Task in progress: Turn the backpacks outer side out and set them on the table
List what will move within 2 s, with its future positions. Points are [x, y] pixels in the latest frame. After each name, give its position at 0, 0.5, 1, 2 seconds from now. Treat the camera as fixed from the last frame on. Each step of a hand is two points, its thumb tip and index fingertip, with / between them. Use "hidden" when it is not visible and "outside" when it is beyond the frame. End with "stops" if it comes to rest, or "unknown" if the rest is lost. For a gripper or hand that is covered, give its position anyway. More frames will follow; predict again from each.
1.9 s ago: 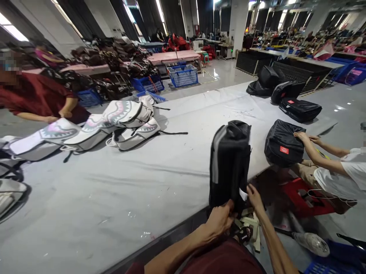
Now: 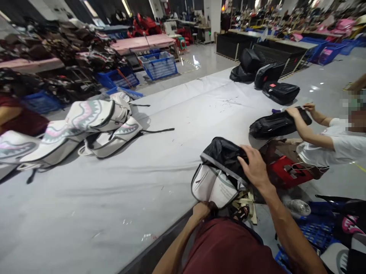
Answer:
white backpack with black lining: [222, 174] [224, 171] [259, 201] [301, 193]
right hand: [238, 158]/[239, 148] [231, 164]/[235, 154] [289, 208]/[290, 202] [311, 188]/[309, 200]

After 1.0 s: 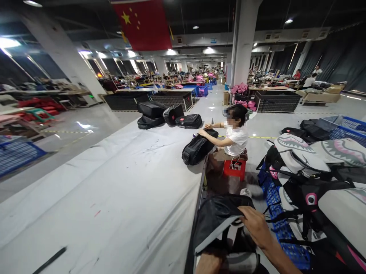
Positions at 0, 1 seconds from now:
white backpack with black lining: [226, 231] [245, 185]
left hand: [221, 269]/[223, 260] [239, 177]/[235, 180]
right hand: [239, 215]/[237, 209] [246, 176]/[252, 184]

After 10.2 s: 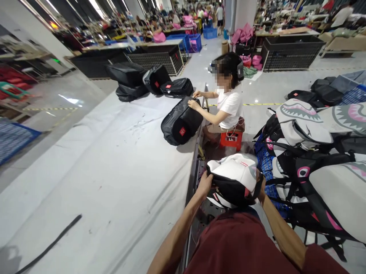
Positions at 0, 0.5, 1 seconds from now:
white backpack with black lining: [233, 180] [230, 183] [240, 191]
left hand: [211, 175]/[213, 172] [212, 188]/[214, 183] [222, 199]/[220, 192]

